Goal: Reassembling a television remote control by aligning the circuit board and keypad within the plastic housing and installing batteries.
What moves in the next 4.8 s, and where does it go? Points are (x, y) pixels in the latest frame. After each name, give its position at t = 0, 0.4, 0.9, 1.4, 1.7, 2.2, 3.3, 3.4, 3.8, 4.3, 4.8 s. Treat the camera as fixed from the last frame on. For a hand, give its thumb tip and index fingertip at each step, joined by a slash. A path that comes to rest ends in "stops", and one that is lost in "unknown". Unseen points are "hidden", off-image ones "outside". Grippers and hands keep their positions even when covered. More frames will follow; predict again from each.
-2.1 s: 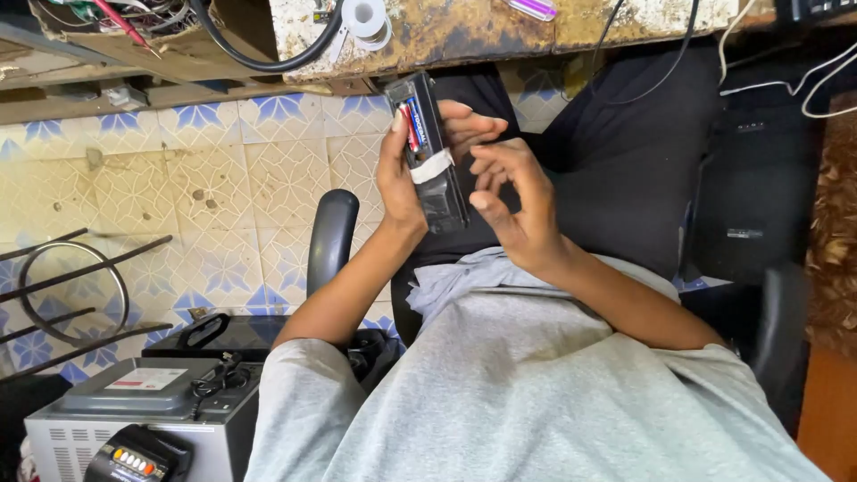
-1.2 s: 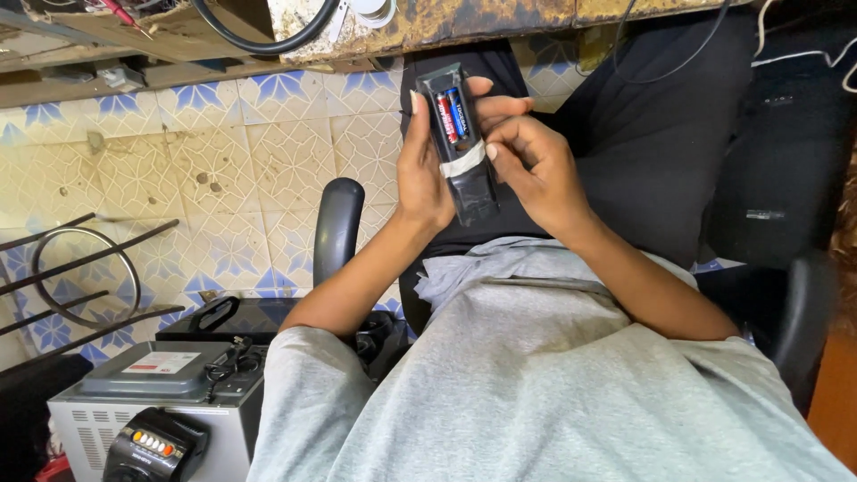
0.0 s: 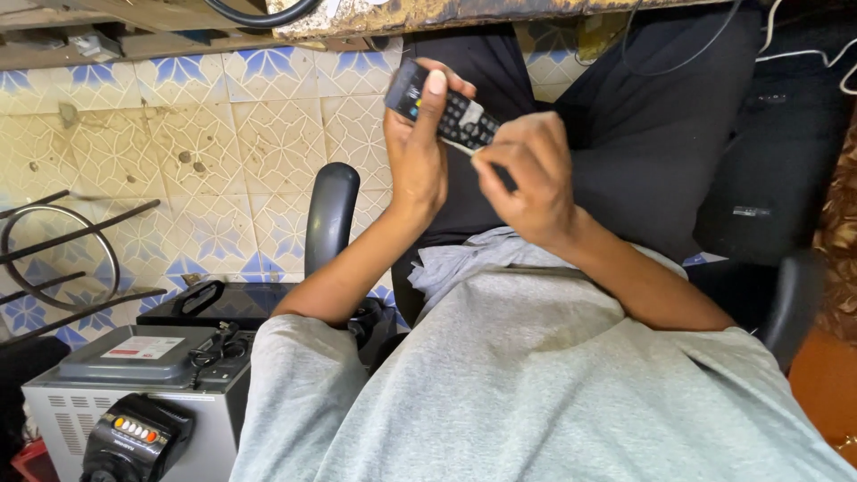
black TV remote control: (451, 115) (410, 105) (446, 120) (448, 112) (461, 112) (463, 112) (490, 116) (489, 115) (482, 121) (479, 124) (466, 122)
strip of white tape: (462, 147) (423, 100) (493, 107) (496, 112) (468, 141) (478, 152) (494, 178) (494, 177) hidden hidden hidden
left hand: (438, 78)/(442, 77) (356, 50)/(386, 46) (412, 59)/(441, 63) (364, 58)/(435, 48) (383, 65)/(430, 58) (433, 73)/(452, 42) (461, 79)/(469, 68) (458, 79)/(471, 61) (427, 85)/(466, 40) (414, 90)/(457, 34) (391, 94)/(423, 33)
right hand: (477, 152)/(483, 153) (468, 166)/(478, 176) (510, 112)/(515, 99) (503, 112)/(494, 78) (478, 154)/(479, 110) (504, 133)/(474, 116) (516, 114)/(489, 128) (519, 110)/(492, 122) (524, 125)/(500, 116) (529, 141)/(506, 117) (571, 115)/(520, 105)

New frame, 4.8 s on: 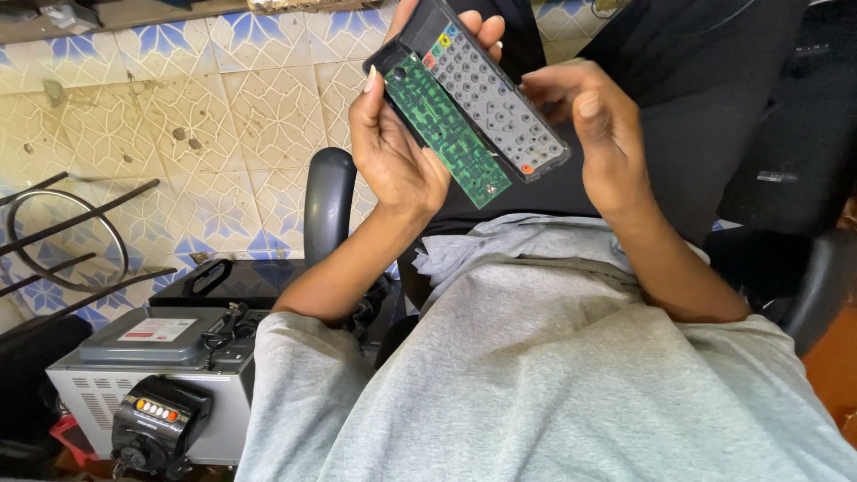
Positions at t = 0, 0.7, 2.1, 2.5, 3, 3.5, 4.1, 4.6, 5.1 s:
black TV remote control: (467, 104) (473, 98) (590, 179) (590, 180) (589, 180) (585, 176) (566, 210) (549, 236) (550, 247)
strip of white tape: hidden hidden (610, 68) (603, 74) (613, 66) (604, 67) (533, 96) (531, 143) (526, 155)
left hand: (380, 76)/outside (429, 103)/(400, 34) (559, 216)/(567, 150) (554, 218)/(558, 155) (550, 222)/(548, 155) (553, 223)/(549, 161) (567, 267)/(579, 251) (550, 281)/(572, 254) (537, 293)/(512, 237)
right hand: (590, 100)/(530, 81) (497, 192)/(484, 166) (677, 196)/(629, 166) (681, 188)/(626, 168) (666, 207)/(631, 169) (667, 182)/(630, 164) (700, 199)/(647, 183) (712, 221)/(646, 209) (705, 226)/(646, 215)

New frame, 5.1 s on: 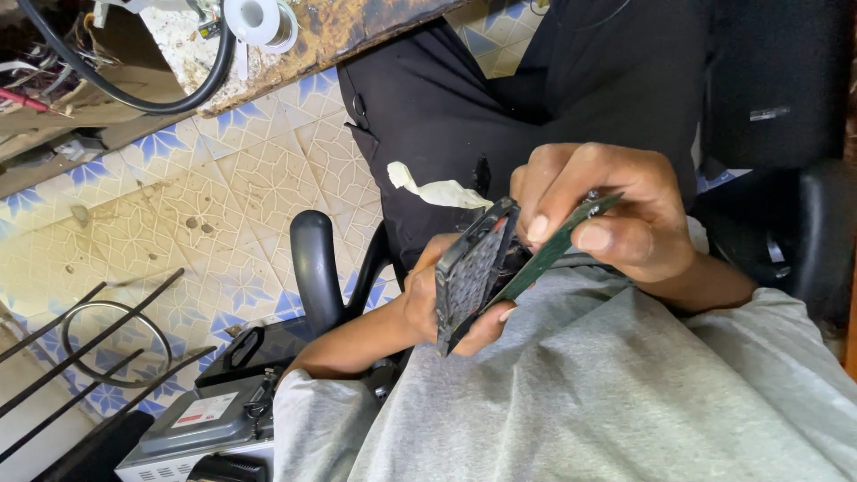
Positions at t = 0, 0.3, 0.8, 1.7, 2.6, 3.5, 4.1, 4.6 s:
black TV remote control: (485, 270) (491, 277) (488, 273) (489, 268) (487, 212) (486, 205) (496, 158) (511, 170)
strip of white tape: (439, 193) (444, 200) (438, 196) (446, 187) (441, 127) (448, 119) (506, 169) (544, 202)
left hand: (505, 309)/(463, 264) (511, 311)/(471, 258) (512, 308)/(469, 262) (506, 306)/(472, 261) (493, 274)/(503, 224) (494, 264)/(508, 211) (468, 208)/(509, 230) (481, 213)/(537, 234)
right hand: (583, 232)/(540, 230) (584, 231)/(543, 236) (581, 224)/(543, 234) (580, 231)/(544, 234) (563, 230)/(532, 194) (561, 227)/(545, 177) (534, 206)/(548, 144) (565, 177)/(561, 141)

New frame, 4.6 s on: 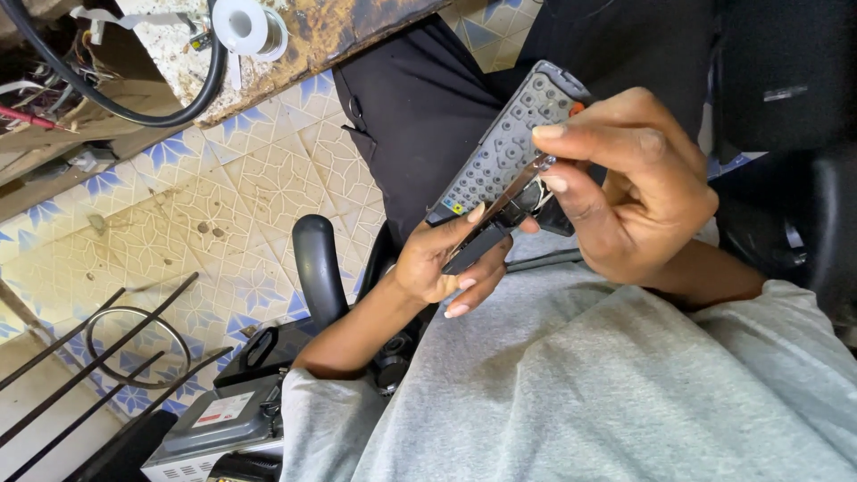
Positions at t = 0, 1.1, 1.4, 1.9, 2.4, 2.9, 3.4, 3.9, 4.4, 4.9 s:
black TV remote control: (506, 163) (489, 146) (487, 142) (485, 139) (491, 141) (479, 147) (459, 141) (437, 133) (394, 119) (389, 122)
strip of white tape: (541, 195) (527, 163) (524, 157) (526, 134) (527, 133) (513, 141) (501, 125) (476, 110) (409, 83) (403, 79)
left hand: (479, 209)/(537, 228) (462, 211)/(520, 207) (464, 195)/(469, 267) (453, 203)/(495, 192) (432, 190)/(473, 189) (432, 189)/(472, 168) (426, 180)/(477, 165) (417, 176)/(458, 154) (410, 169)/(425, 161) (378, 159)/(394, 194)
right hand: (558, 170)/(554, 132) (588, 116)/(595, 88) (517, 200)/(520, 90) (501, 180)/(500, 116) (497, 169)/(506, 118) (481, 186)/(501, 84) (470, 180)/(498, 86) (469, 182)/(498, 94) (433, 193)/(442, 123) (456, 177)/(452, 109)

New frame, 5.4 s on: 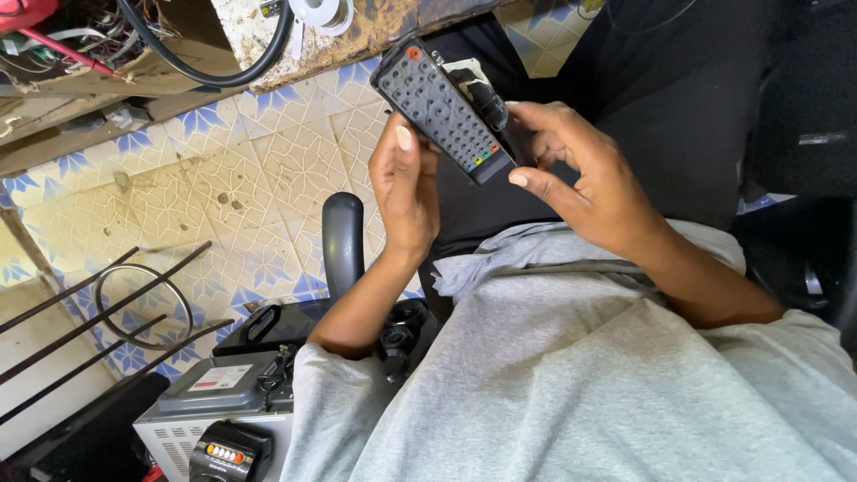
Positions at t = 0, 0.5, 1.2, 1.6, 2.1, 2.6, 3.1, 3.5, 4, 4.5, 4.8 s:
black TV remote control: (447, 112) (451, 115) (462, 113) (467, 114) (468, 113) (465, 109) (464, 109) (444, 117) (441, 120) (452, 129) (456, 129)
strip of white tape: (463, 70) (461, 73) (462, 67) (464, 66) (463, 66) (455, 65) (446, 72) (413, 82) (406, 85) (420, 90) (425, 91)
left hand: (405, 134)/(433, 141) (423, 123)/(444, 118) (435, 120)/(445, 149) (430, 118)/(439, 153) (436, 121)/(441, 159) (436, 127)/(453, 136) (440, 130)/(449, 143) (423, 115)/(418, 180) (412, 119)/(438, 130) (422, 129)/(443, 131) (425, 130)/(446, 126)
right hand: (515, 173)/(510, 107) (519, 163)/(515, 111) (520, 150)/(521, 112) (536, 136)/(536, 102) (534, 135)/(551, 109) (513, 144)/(532, 125) (511, 137)/(522, 121) (510, 132)/(499, 130) (505, 152)/(501, 131) (515, 169)/(522, 100) (517, 172)/(528, 105)

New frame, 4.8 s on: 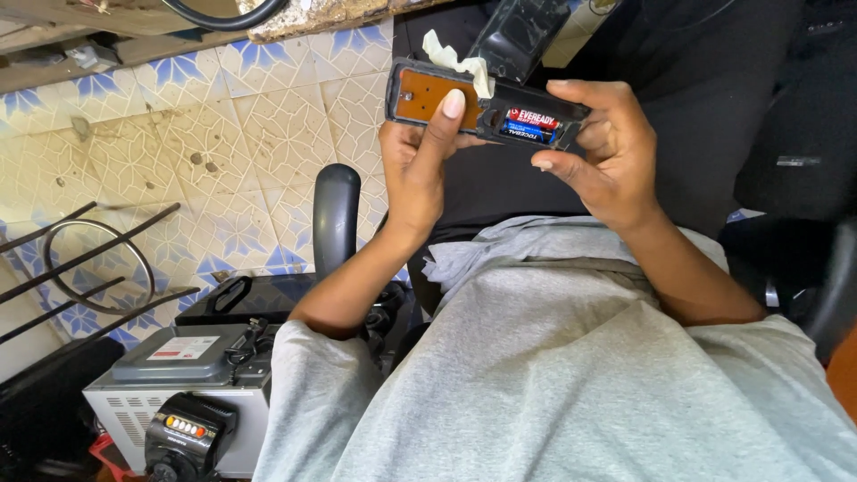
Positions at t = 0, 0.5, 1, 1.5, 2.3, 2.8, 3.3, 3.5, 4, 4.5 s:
black TV remote control: (485, 107) (505, 74) (504, 85) (515, 96) (502, 110) (495, 110) (495, 100) (497, 98) (488, 100) (481, 96)
strip of white tape: (457, 60) (486, 27) (478, 40) (499, 47) (487, 67) (484, 67) (480, 54) (491, 57) (479, 62) (476, 51)
left hand: (456, 103)/(474, 102) (417, 88)/(442, 93) (430, 91)/(443, 106) (446, 95)/(464, 92) (463, 113)/(456, 90) (457, 111)/(451, 91) (444, 80)/(454, 74) (459, 86)/(474, 81) (512, 120)/(516, 125) (505, 123)/(498, 106)
right hand: (541, 160)/(561, 90) (558, 129)/(585, 61) (557, 134)/(582, 66) (566, 125)/(566, 81) (539, 132)/(547, 99) (536, 135)/(539, 109) (538, 143)/(534, 93) (541, 136)/(533, 90) (536, 134)/(525, 92) (561, 116)/(517, 114)

